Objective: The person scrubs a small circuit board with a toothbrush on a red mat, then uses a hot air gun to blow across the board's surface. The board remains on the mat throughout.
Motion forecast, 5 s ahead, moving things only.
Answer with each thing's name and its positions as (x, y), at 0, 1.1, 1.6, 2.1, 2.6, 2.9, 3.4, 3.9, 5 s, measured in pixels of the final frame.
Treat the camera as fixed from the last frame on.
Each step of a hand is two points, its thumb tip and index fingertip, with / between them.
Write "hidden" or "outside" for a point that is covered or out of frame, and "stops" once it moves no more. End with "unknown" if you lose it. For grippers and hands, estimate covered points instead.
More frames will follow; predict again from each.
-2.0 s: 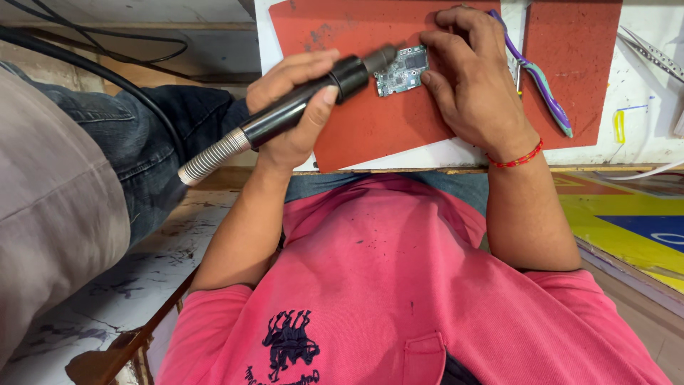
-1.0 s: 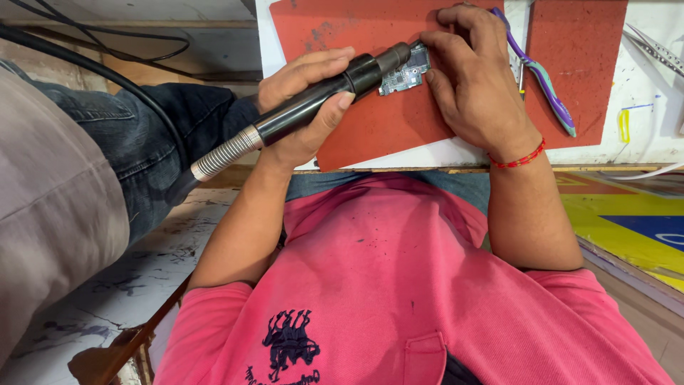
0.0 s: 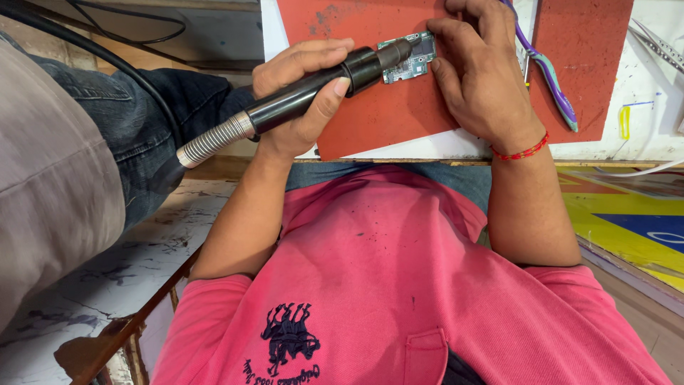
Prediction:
black hot air gun: (299, 99) (282, 107) (288, 123) (286, 102) (279, 108) (297, 123) (302, 125) (304, 124) (313, 119)
left hand: (344, 84)/(341, 56) (320, 88)/(320, 66) (329, 102)/(322, 72) (328, 90)/(317, 62) (325, 92)/(317, 66) (331, 106)/(326, 78) (340, 113)/(338, 83) (344, 112)/(338, 82) (356, 111)/(347, 71)
right hand: (441, 62)/(435, 32) (415, 83)/(427, 32) (425, 76)/(434, 25) (431, 84)/(430, 31) (436, 80)/(433, 38) (438, 80)/(434, 33) (446, 65)/(444, 27) stops

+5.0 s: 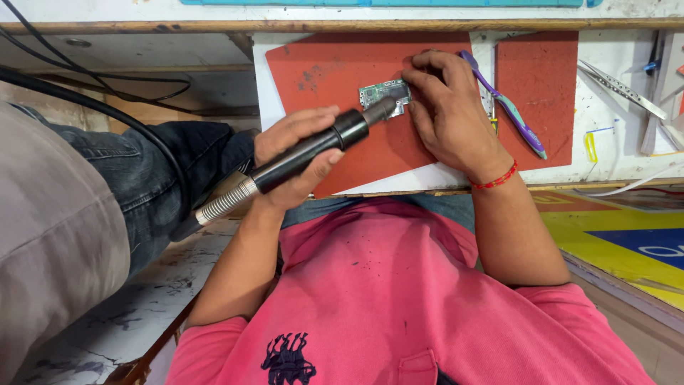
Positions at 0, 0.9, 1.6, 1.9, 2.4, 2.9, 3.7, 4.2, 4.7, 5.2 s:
black hot air gun: (299, 156) (289, 162) (288, 158) (281, 149) (282, 144) (281, 157) (281, 147) (266, 161) (251, 155) (253, 156)
small green circuit board: (385, 97) (384, 96) (388, 88) (390, 88) (390, 88) (387, 86) (382, 96) (360, 86) (351, 80) (357, 95)
left hand: (337, 147)/(327, 114) (319, 143)/(311, 121) (321, 140)/(311, 117) (321, 138)/(310, 115) (320, 131)/(306, 107) (312, 138)/(304, 117) (321, 137)/(311, 115) (299, 141)/(286, 115) (291, 137)/(280, 113) (293, 140)/(281, 115)
right hand: (415, 103)/(408, 73) (413, 103)/(407, 73) (402, 109)/(406, 68) (405, 110)/(408, 68) (407, 108)/(408, 64) (407, 107)/(408, 64) (405, 101)/(397, 67) (388, 86)/(362, 59) (379, 87)/(363, 55) (385, 94)/(365, 64)

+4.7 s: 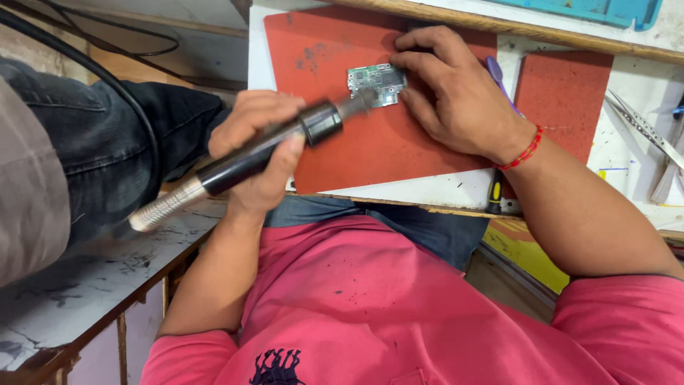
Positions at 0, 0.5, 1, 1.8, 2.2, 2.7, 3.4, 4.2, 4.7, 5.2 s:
black hot air gun: (258, 155) (259, 156) (249, 155) (251, 150) (256, 159) (246, 145) (245, 142) (253, 166) (249, 150) (253, 150)
small green circuit board: (377, 84) (380, 101) (373, 105) (374, 99) (375, 94) (374, 89) (388, 84) (386, 85) (377, 93) (377, 93)
left hand: (305, 142)/(296, 113) (306, 145)/(297, 116) (296, 141)/(285, 112) (305, 138)/(290, 107) (308, 146)/(295, 116) (302, 131)/(289, 100) (294, 123)/(283, 96) (303, 141)/(288, 116) (305, 135)/(290, 104) (307, 135)/(291, 102)
right hand: (406, 97)/(395, 60) (410, 105)/(396, 70) (406, 108)/(391, 74) (408, 101)/(394, 64) (407, 98)/(396, 63) (409, 93)/(398, 56) (404, 111)/(395, 59) (421, 95)/(402, 50) (411, 95)/(399, 59) (412, 90)/(396, 57)

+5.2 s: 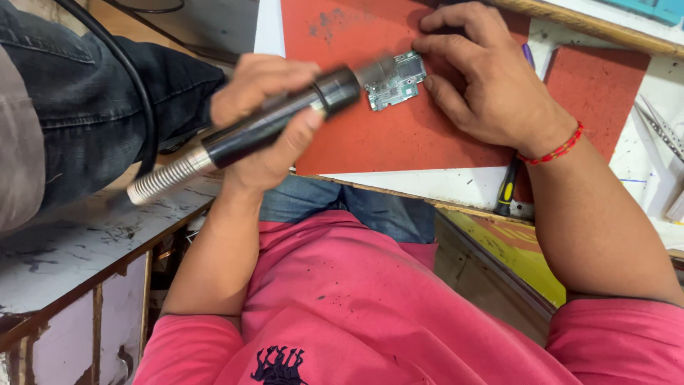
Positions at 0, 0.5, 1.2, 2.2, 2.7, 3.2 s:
black hot air gun: (265, 126) (279, 133) (291, 129) (256, 160) (260, 146) (256, 140)
small green circuit board: (394, 80) (394, 72) (396, 78) (405, 72) (409, 75) (409, 75)
left hand: (323, 116)/(309, 79) (329, 119)/(315, 82) (345, 125)/(331, 85) (309, 139)/(292, 107) (313, 133)/(295, 105) (310, 125)/(292, 93)
right hand: (430, 81)/(418, 44) (430, 81)/(422, 43) (431, 84)/(426, 49) (422, 99)/(424, 49) stops

